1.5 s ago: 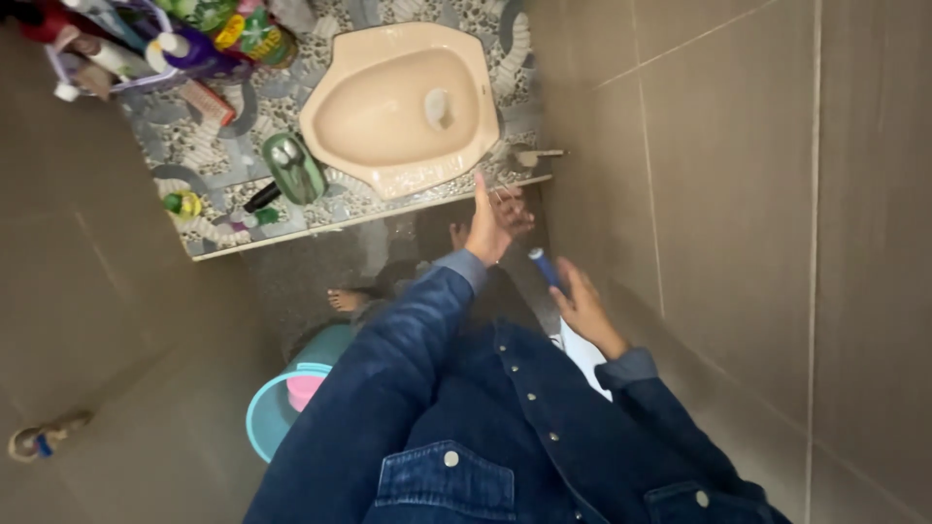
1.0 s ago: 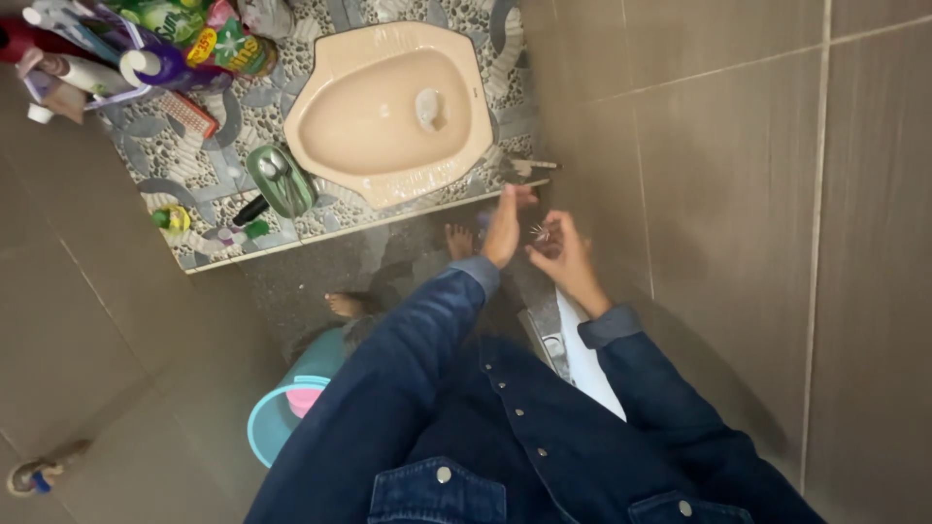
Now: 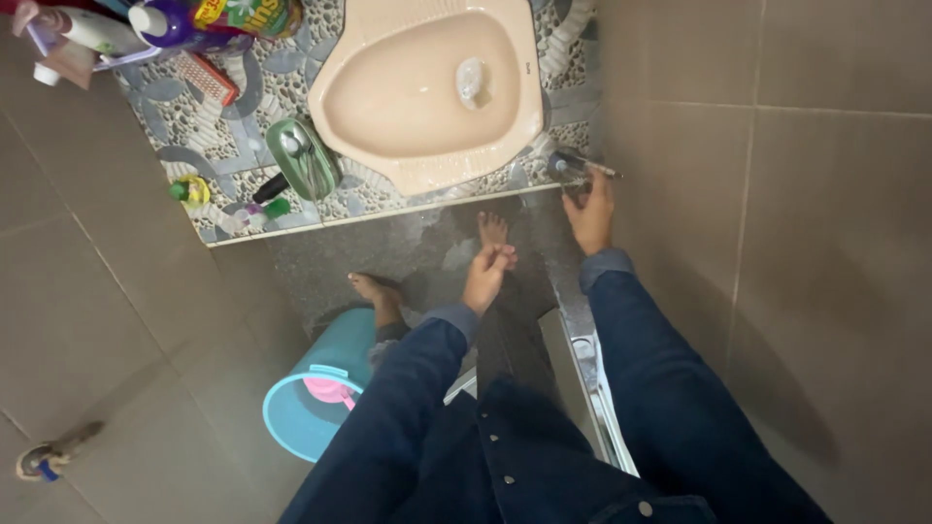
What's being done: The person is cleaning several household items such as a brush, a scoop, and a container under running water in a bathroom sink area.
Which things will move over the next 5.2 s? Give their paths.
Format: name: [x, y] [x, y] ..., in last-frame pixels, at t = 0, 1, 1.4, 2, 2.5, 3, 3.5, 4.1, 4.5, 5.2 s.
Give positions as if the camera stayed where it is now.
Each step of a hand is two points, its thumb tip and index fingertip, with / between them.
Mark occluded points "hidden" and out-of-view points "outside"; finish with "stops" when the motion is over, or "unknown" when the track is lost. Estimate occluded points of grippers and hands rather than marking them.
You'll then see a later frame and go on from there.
whisk with blue handle: [568, 172] [645, 182] [645, 182] [645, 182] [645, 182] hidden hidden hidden hidden hidden
metal spoon: [297, 154] [297, 154] [297, 154] [369, 127] [320, 175] [226, 318] [213, 330] [219, 336] [211, 330] [150, 336]
blue tap handle: [47, 469] [47, 469] [47, 469] [47, 469] [47, 469] [47, 469] outside outside outside outside
left hand: [505, 254]/[512, 249] [422, 230]/[430, 228] [384, 202]/[391, 199] [381, 196]/[387, 193] [328, 189]/[342, 185] [185, 336]/[184, 320] [166, 355]/[149, 347] [164, 353]/[148, 335] [150, 343]/[135, 327] [122, 348]/[114, 339]
right hand: [563, 194]/[588, 165] [426, 230]/[423, 219] [368, 171]/[372, 167] [370, 160]/[383, 164] [347, 208]/[346, 211] [250, 347]/[256, 345] [43, 411]/[64, 394] [75, 374]/[92, 353] [67, 396]/[70, 374] [98, 377]/[90, 364]

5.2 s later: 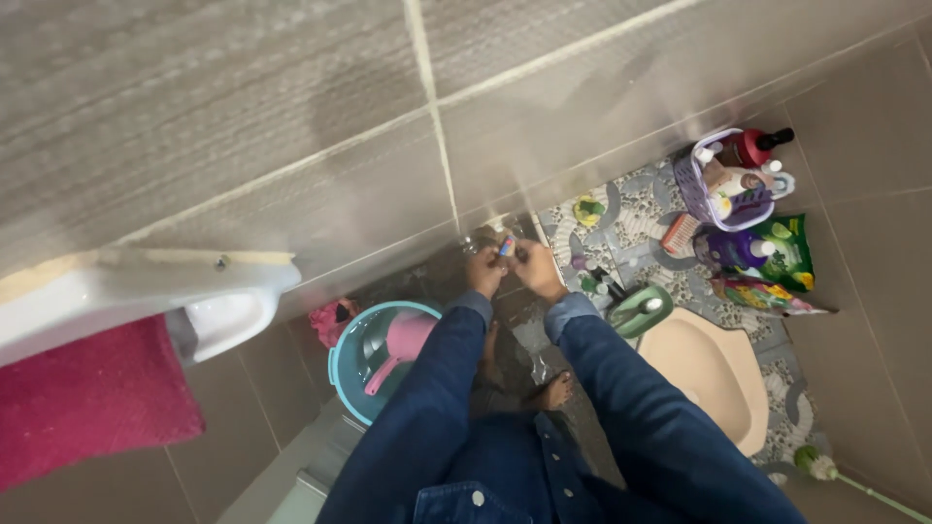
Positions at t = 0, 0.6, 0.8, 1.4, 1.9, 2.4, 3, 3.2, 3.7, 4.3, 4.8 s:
metal spoon: [502, 263] [518, 268] hidden hidden hidden [513, 267] [533, 256] [531, 275] [538, 263] [530, 261] [500, 279]
left hand: [506, 254]/[507, 244] [525, 230]/[521, 237] [520, 219]/[515, 242] [498, 267]/[500, 252] [500, 260]/[506, 245] [507, 264]/[510, 251] [505, 265]/[501, 245] [501, 262]/[501, 258] [508, 254]/[512, 246] [526, 268]/[520, 283] [499, 291]/[500, 299]
right hand: [505, 255]/[507, 244] [521, 263]/[524, 255] [530, 267]/[535, 261] [495, 254]/[500, 252] [513, 256]/[513, 250] [515, 269]/[525, 269] [558, 247]/[553, 251] [564, 270]/[559, 274] [576, 268]/[571, 268] [542, 256]/[536, 259] [513, 252]/[510, 251]

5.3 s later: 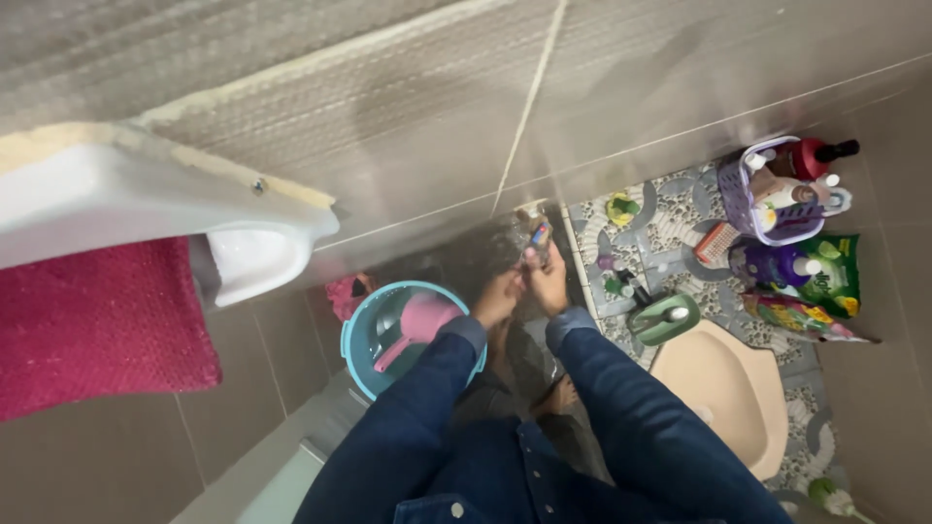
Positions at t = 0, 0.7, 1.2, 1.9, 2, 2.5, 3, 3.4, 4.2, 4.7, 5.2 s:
metal spoon: [526, 262] [523, 258] [544, 241] [526, 243] [525, 242] [524, 243] [523, 243] [521, 240] [608, 329] [611, 358] [614, 423]
blue tap handle: [537, 234] [537, 234] [537, 234] [537, 234] [537, 234] [537, 234] [532, 226] [541, 211] [492, 235] stops
left hand: [523, 277]/[525, 281] [517, 265]/[519, 278] [544, 226]/[544, 221] [519, 234]/[526, 226] [524, 242]/[522, 222] [528, 236]/[525, 235] [525, 250]/[524, 241] [525, 250]/[526, 240] [525, 237]/[570, 249] [536, 220]/[608, 245] [595, 272]/[657, 304]
right hand: [526, 248]/[530, 241] [538, 238]/[536, 247] [553, 239]/[550, 231] [530, 235]/[534, 231] [530, 238]/[540, 232] [536, 245]/[536, 222] [538, 230]/[541, 208] [536, 220]/[534, 198] [603, 327]/[601, 323] [604, 361]/[597, 354] [618, 413]/[613, 407]

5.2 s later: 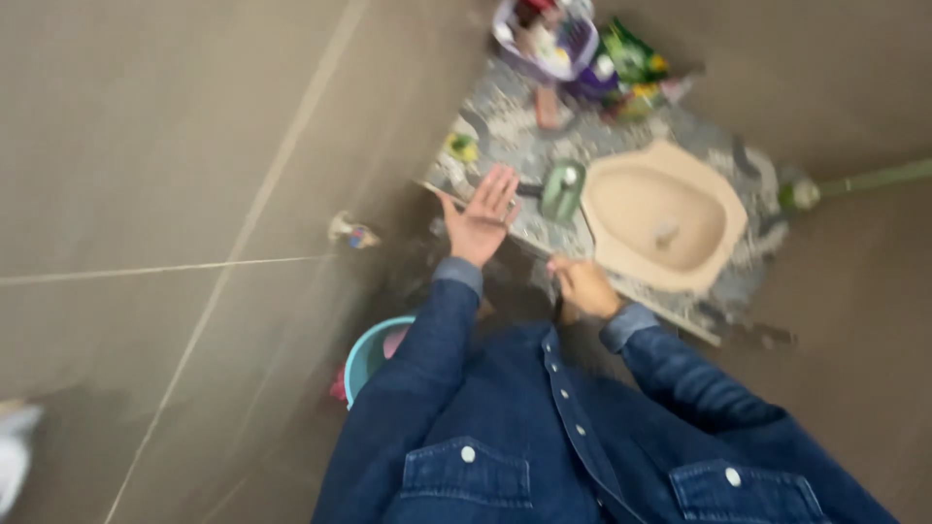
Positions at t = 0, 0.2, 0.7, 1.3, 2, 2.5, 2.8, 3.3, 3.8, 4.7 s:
metal spoon: [558, 279] [615, 232] [699, 264] [744, 264] hidden hidden hidden [807, 298] stops
metal spoon: [565, 186] [565, 186] [565, 186] [565, 186] [565, 186] [565, 186] [565, 186] [565, 186] [609, 176] [628, 220]
left hand: [435, 191]/[502, 170] [492, 192]/[554, 184] [700, 243]/[703, 244] [705, 269]/[707, 261] [681, 295]/[684, 293] [686, 296]/[685, 294] [690, 293]/[688, 293] [627, 257]/[627, 256] [590, 253]/[591, 252] [593, 219]/[598, 227]
right hand: [558, 270]/[551, 270] [614, 265]/[602, 268] [726, 267]/[736, 245] [757, 258]/[764, 251] [711, 270]/[718, 264] [707, 277]/[714, 277] [723, 267]/[730, 265] [644, 246]/[644, 245] [593, 208]/[599, 213] [627, 233]/[624, 235]

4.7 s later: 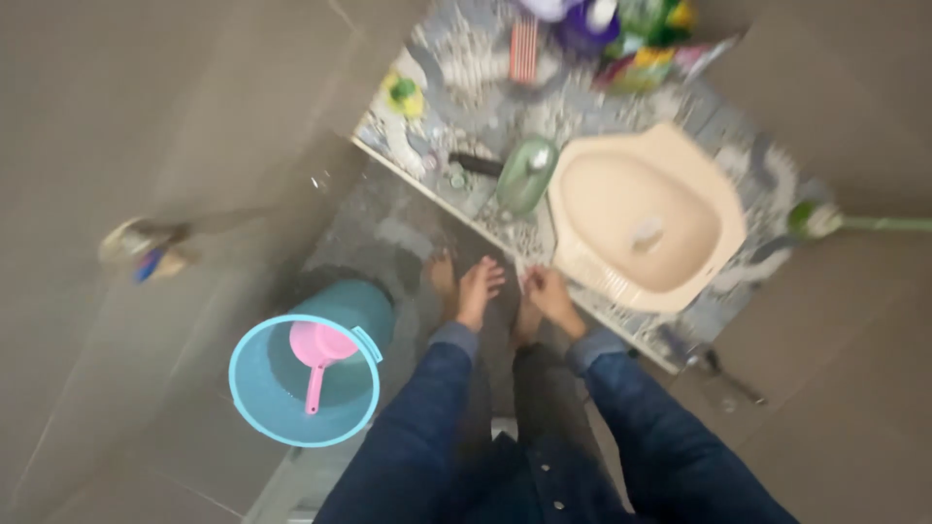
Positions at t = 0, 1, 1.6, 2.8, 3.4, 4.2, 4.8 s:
metal spoon: [521, 274] [222, 387] [222, 302] [205, 285] [203, 248] [216, 249] [208, 235]
blue tap handle: [149, 265] [149, 265] [150, 274] outside stops
left hand: [487, 257]/[498, 261] [258, 357]/[259, 350] [254, 284]/[252, 278] [235, 269]/[225, 261] [229, 230]/[215, 222] [248, 229]/[244, 220] [233, 219]/[227, 207]
right hand: [529, 276]/[527, 276] [236, 364]/[247, 350] [163, 262]/[214, 254] [245, 263]/[239, 251] [237, 228]/[234, 216] [245, 231]/[231, 225] [252, 205]/[252, 193]

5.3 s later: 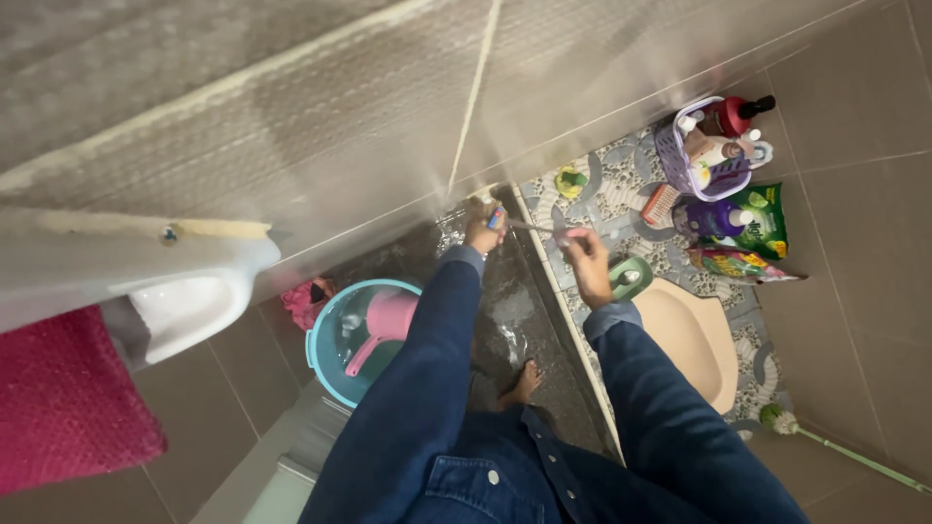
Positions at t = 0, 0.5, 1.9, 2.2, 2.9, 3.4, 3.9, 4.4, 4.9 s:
metal spoon: [536, 229] [503, 233] [472, 258] [473, 250] [493, 237] [519, 238] [497, 233] [493, 236] [537, 233]
left hand: [508, 209]/[507, 213] [461, 219]/[466, 219] [455, 272]/[457, 267] [453, 268]/[457, 263] [479, 246]/[481, 234] [530, 223]/[516, 214] [488, 231]/[486, 220] [480, 233]/[479, 223] [521, 225]/[508, 222]
right hand: [569, 238]/[570, 231] [533, 243]/[539, 226] [487, 224]/[495, 225] [497, 223]/[496, 221] [503, 219]/[500, 217] [516, 241]/[511, 232] [498, 242]/[496, 229] [505, 227]/[509, 223] [554, 217]/[544, 219]

